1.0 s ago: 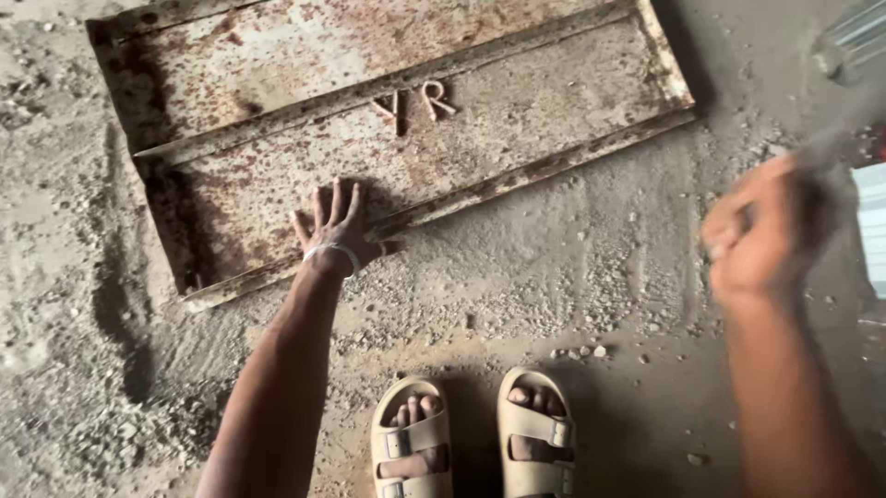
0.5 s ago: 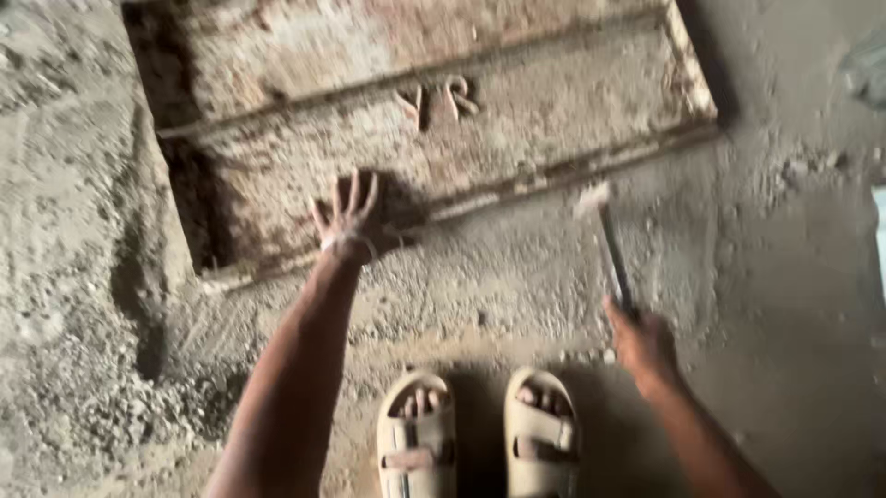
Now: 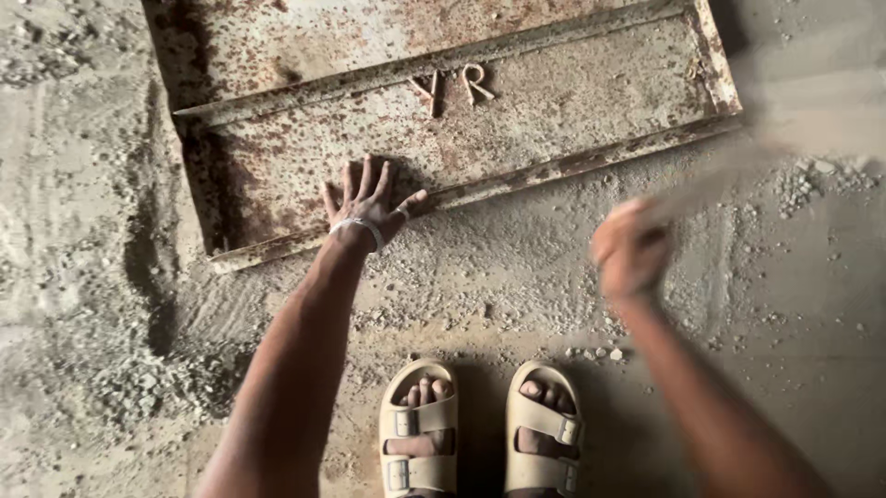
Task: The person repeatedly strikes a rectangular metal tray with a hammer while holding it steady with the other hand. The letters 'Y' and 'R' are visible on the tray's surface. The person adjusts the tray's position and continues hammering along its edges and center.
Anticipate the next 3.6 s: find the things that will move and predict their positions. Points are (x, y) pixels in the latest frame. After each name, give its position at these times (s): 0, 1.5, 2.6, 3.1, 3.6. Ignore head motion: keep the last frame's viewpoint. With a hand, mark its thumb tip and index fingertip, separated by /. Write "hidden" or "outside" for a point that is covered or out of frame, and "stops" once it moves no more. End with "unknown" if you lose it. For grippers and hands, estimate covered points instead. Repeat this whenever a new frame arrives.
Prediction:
hammer with metal handle: (692, 191) (608, 182) (518, 205) (559, 21) (629, 43)
left hand: (420, 200)/(388, 161) (399, 209)/(395, 171) (405, 232)/(367, 161) (407, 243)/(367, 160) (406, 240)/(369, 158)
right hand: (643, 206)/(620, 238) (550, 223)/(548, 253) (520, 246)/(529, 251) (547, 53)/(560, 50) outside/(613, 29)

